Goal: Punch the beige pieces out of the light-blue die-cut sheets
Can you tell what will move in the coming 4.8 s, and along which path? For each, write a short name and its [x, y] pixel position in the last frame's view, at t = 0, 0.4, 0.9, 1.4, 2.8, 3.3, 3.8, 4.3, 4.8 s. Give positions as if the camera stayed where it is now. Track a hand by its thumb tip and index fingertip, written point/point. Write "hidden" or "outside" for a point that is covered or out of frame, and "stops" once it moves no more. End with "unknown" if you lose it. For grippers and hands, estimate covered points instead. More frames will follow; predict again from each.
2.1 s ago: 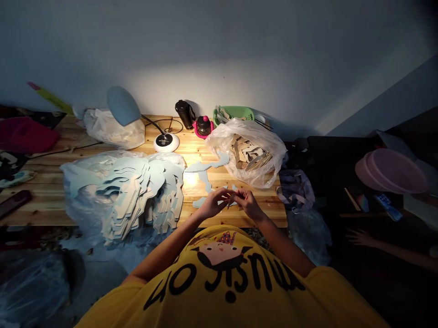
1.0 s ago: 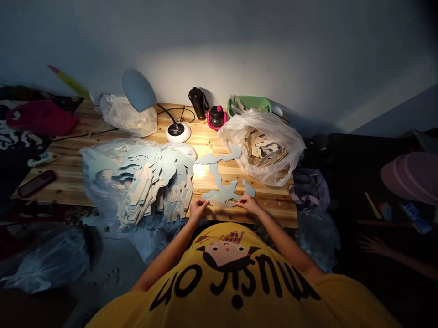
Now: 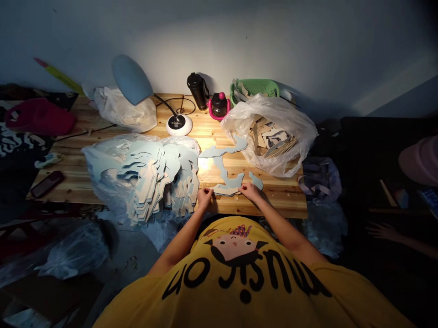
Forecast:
beige die-cut piece: [226, 190] [228, 190] [235, 190] [231, 190] [234, 190] stops
left hand: [212, 190]/[211, 193] [218, 191]/[217, 187] [231, 193]/[233, 190] [232, 192]/[234, 191] [232, 194]/[233, 190] [233, 193]/[234, 191] [232, 196]/[232, 193] [234, 197]/[233, 194] [220, 188]/[221, 184]
right hand: [239, 189]/[242, 191] [239, 189]/[242, 191] [242, 187]/[247, 190] [260, 183]/[262, 185] [244, 190]/[246, 188] [256, 192]/[255, 190] [244, 195]/[244, 189] [243, 196]/[242, 193] [254, 189]/[256, 193]

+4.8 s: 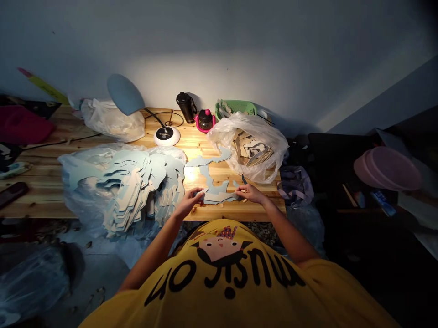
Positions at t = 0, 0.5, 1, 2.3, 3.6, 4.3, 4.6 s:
left hand: [204, 193]/[205, 190] [194, 187]/[202, 188] [201, 194]/[203, 186] [183, 187]/[181, 185] [219, 199]/[221, 196] [203, 205]/[203, 208] [200, 205]/[196, 208]
right hand: [235, 193]/[238, 197] [234, 192]/[237, 196] [235, 194]/[237, 196] [230, 173]/[232, 179] [222, 198]/[227, 200] [235, 186]/[237, 185] [227, 200]/[225, 193]

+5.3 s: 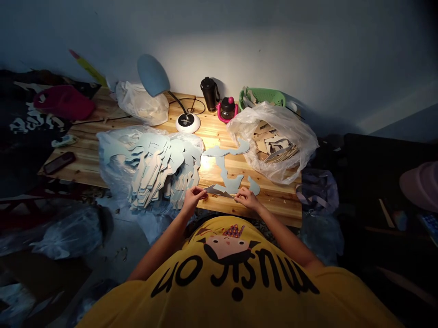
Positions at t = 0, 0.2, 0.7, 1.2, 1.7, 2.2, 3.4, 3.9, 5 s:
beige die-cut piece: [220, 190] [224, 196] [225, 191] [226, 191] [225, 191] [225, 191] [231, 191] [229, 190] [223, 194]
left hand: [208, 191]/[203, 192] [212, 192]/[208, 195] [211, 190]/[211, 193] [211, 190]/[211, 193] [210, 190]/[209, 192] [210, 190]/[209, 192] [232, 197]/[233, 194] [232, 193]/[231, 193] [212, 187]/[210, 192]
right hand: [235, 198]/[237, 199] [238, 196]/[241, 199] [240, 192]/[242, 194] [240, 190]/[241, 192] [239, 191]/[240, 192] [239, 191]/[240, 192] [239, 195]/[238, 197] [230, 190]/[234, 194] [237, 207]/[238, 210]

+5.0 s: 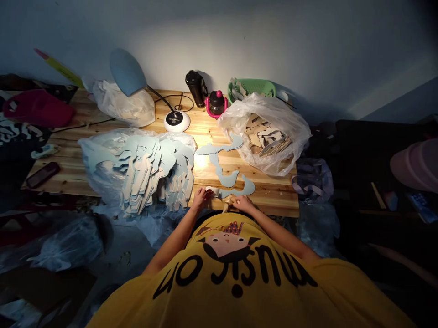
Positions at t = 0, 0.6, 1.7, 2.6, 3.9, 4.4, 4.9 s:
light-blue curved die-cut sheet: [231, 192] [228, 192] [232, 193] [231, 194] [218, 182] [214, 180] [160, 154]
beige die-cut piece: [219, 192] [225, 192] [230, 193] [223, 194] [210, 182] [206, 182] [144, 168]
left hand: [207, 186]/[206, 191] [225, 194]/[221, 196] [224, 200]/[227, 195] [212, 199]/[207, 189] [192, 182]/[192, 179] [189, 191]/[186, 193] [136, 184]/[124, 189]
right hand: [234, 204]/[236, 206] [227, 195]/[230, 200] [243, 192]/[242, 195] [239, 195]/[237, 192] [239, 182]/[234, 172] [241, 178]/[234, 176] [251, 170]/[247, 169]

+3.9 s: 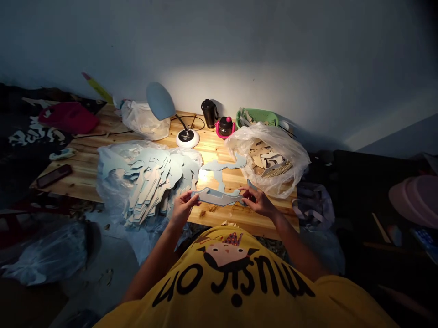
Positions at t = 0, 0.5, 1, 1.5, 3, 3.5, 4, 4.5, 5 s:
light-blue curved die-cut sheet: [222, 199] [219, 196] [173, 168] [156, 182] hidden hidden hidden hidden hidden
beige die-cut piece: [216, 198] [212, 198] [157, 179] [146, 192] hidden hidden hidden hidden hidden
light-blue curved die-cut sheet: [221, 184] [221, 184] [221, 184] [221, 184] [221, 190] [231, 201] [236, 199] stops
beige die-cut piece: hidden hidden hidden hidden [238, 207] [242, 213] [251, 210] [253, 209] [243, 205]
left hand: [199, 196]/[198, 193] [196, 205]/[192, 206] [148, 193]/[136, 196] [147, 199]/[130, 196] [223, 191]/[228, 191] [227, 200]/[229, 190] [246, 206]/[250, 200] [254, 212]/[255, 203] [244, 209]/[242, 202]
right hand: [243, 200]/[238, 190] [245, 197]/[238, 194] [254, 189]/[250, 188] [269, 173]/[264, 172] [249, 206]/[251, 210] [250, 210]/[253, 213] [253, 209]/[254, 212] [252, 210]/[253, 213] [243, 207]/[244, 210]

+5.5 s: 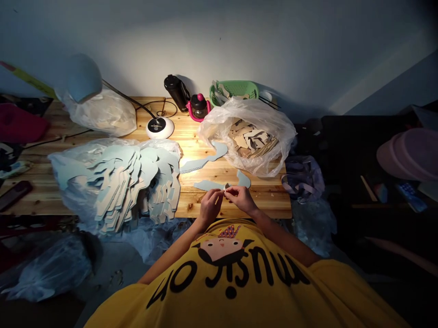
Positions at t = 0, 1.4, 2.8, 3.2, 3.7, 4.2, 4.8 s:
beige die-cut piece: [225, 190] [225, 197] [212, 186] [211, 186] [218, 187] stops
left hand: [222, 195]/[225, 195] [213, 202]/[212, 205] [197, 186]/[196, 189] [201, 192]/[198, 194] [219, 191]/[222, 187] [221, 192]/[222, 186] [220, 188]/[220, 189]
right hand: [224, 193]/[224, 195] [245, 183]/[245, 188] [226, 185]/[227, 187] [225, 185]/[226, 188] [230, 183]/[231, 184] [228, 188]/[229, 191] [219, 186]/[223, 190]

